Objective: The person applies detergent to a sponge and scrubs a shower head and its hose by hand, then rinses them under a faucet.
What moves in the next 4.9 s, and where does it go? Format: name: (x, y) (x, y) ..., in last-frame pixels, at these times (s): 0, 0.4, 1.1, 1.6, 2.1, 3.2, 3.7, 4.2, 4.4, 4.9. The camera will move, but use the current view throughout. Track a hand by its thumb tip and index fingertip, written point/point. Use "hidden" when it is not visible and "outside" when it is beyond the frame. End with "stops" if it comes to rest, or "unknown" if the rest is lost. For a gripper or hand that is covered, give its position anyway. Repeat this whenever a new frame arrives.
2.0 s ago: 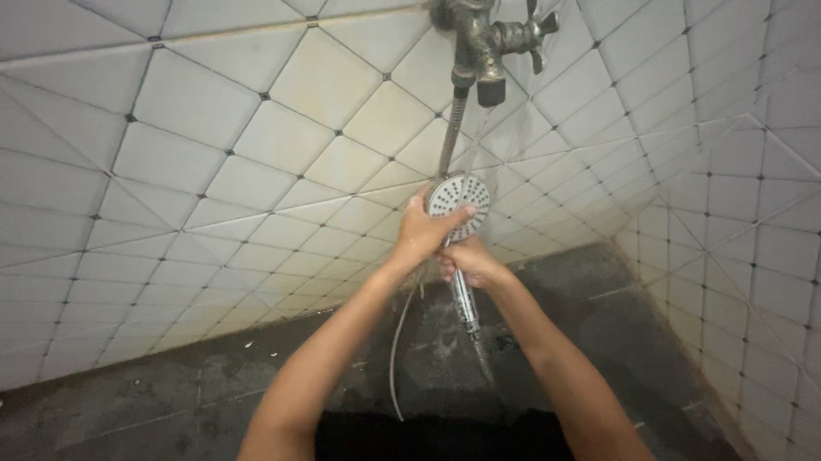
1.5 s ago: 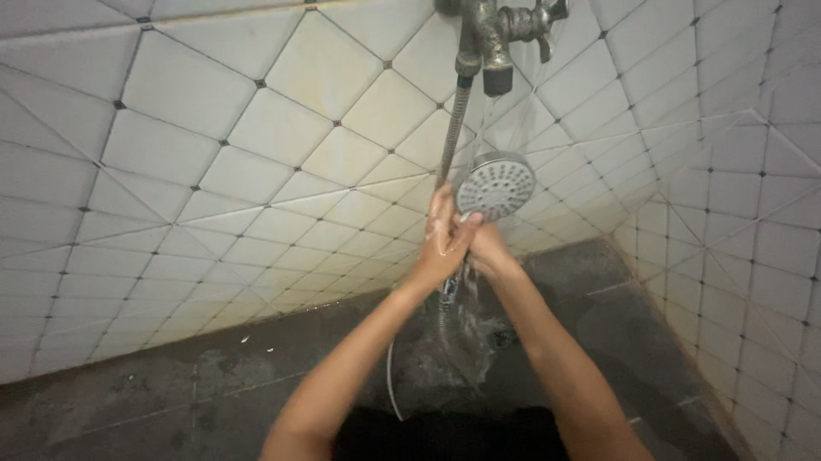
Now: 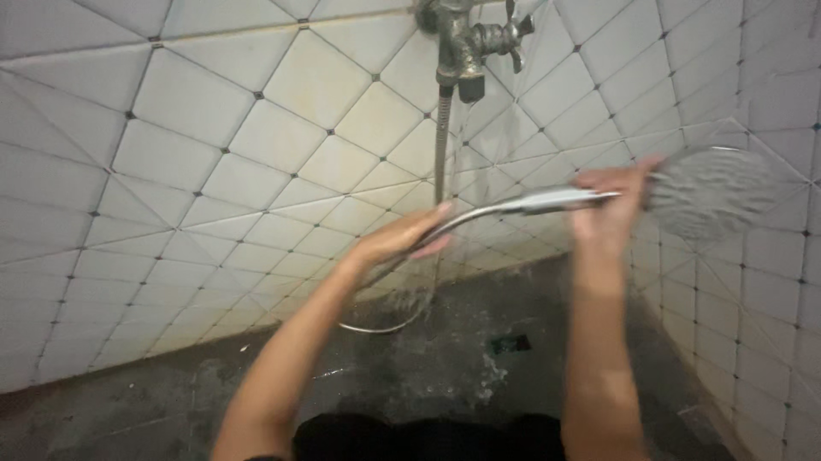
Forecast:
chrome handheld shower head with hose: (703, 195) (497, 161) (443, 204) (447, 211) (440, 220) (473, 209) (476, 198) (463, 178) (461, 173) (457, 174)
left hand: (441, 215)/(432, 247) (437, 216)/(424, 254) (424, 264)/(412, 273) (431, 283)/(424, 284) (433, 287)/(422, 291) (438, 262)/(440, 273) (470, 193)/(465, 179) (469, 212)/(454, 182) (438, 194)/(462, 189) (433, 205)/(468, 208)
right hand: (665, 164)/(624, 198) (454, 186)/(451, 185) (441, 197)/(460, 171) (421, 222)/(426, 186) (436, 231)/(426, 200) (453, 228)/(437, 236) (466, 222)/(447, 242) (450, 229)/(483, 188) (454, 229)/(482, 180) (441, 192)/(427, 160)

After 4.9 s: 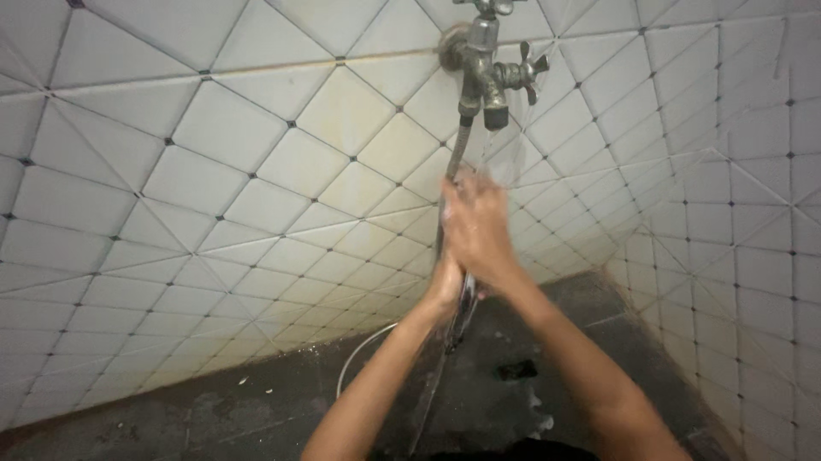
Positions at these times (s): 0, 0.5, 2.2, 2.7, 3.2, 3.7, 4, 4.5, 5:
chrome handheld shower head with hose: (467, 200) (469, 210) (327, 255) outside hidden hidden hidden hidden hidden
green scrub brush: (517, 370) (517, 370) (517, 370) (520, 374) (528, 365) (530, 301) (551, 101) (485, 28) (510, 67)
left hand: (444, 229)/(477, 232) (445, 220)/(470, 252) (342, 310)/(329, 292) (134, 449)/(119, 442) unknown
right hand: (453, 216)/(440, 186) (467, 228)/(467, 196) (589, 174)/(588, 168) (529, 375)/(516, 361) (527, 369)/(537, 348) (544, 290)/(530, 295) (541, 158)/(551, 113) (496, 98)/(468, 62) (504, 118)/(476, 85)

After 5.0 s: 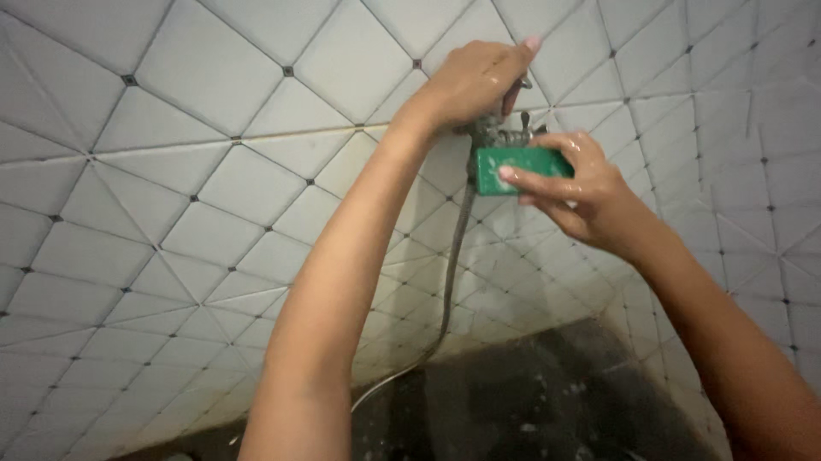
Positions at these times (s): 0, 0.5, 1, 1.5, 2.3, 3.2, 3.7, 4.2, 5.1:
green scrub brush: (522, 170) (510, 140) (559, 112) (458, 69) (462, 73) (516, 60) (540, 99) (500, 102) (553, 117)
left hand: (530, 43)/(503, 107) (533, 55)/(507, 101) (514, 72)/(501, 70) (512, 108)/(498, 88) (517, 105)/(507, 90) (485, 118)/(491, 95) (417, 79)/(481, 87) (433, 80)/(486, 91) (481, 98)/(480, 93)
right hand: (512, 200)/(490, 176) (506, 175)/(490, 145) (553, 127)/(558, 99) (480, 82)/(474, 51) (506, 85)/(500, 60) (499, 123)/(497, 80) (497, 149)/(489, 121) (487, 161)/(466, 128) (505, 164)/(513, 126)

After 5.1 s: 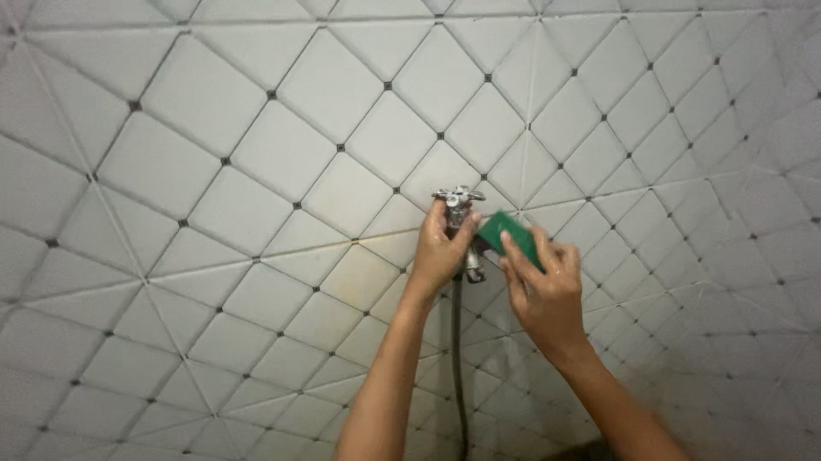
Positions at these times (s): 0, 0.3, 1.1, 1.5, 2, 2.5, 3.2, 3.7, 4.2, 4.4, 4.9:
green scrub brush: (511, 239) (502, 217) (498, 224) (498, 235) (490, 231) (488, 225) (487, 223) (563, 241) (522, 236) (525, 259) (517, 227)
left hand: (470, 210)/(470, 205) (474, 211)/(466, 195) (479, 208)/(468, 200) (479, 218)/(467, 204) (478, 207)/(469, 194) (475, 205)/(470, 196) (480, 211)/(476, 195) (481, 215)/(471, 208) (480, 227)/(467, 216) stops
right hand: (497, 262)/(498, 232) (493, 241)/(492, 212) (495, 244)/(492, 214) (488, 256)/(496, 227) (493, 221)/(493, 220) (491, 235)/(493, 222) (497, 225)/(494, 212) (579, 243)/(559, 225) (548, 241)/(527, 226) (546, 250)/(528, 233) (533, 242)/(533, 218)

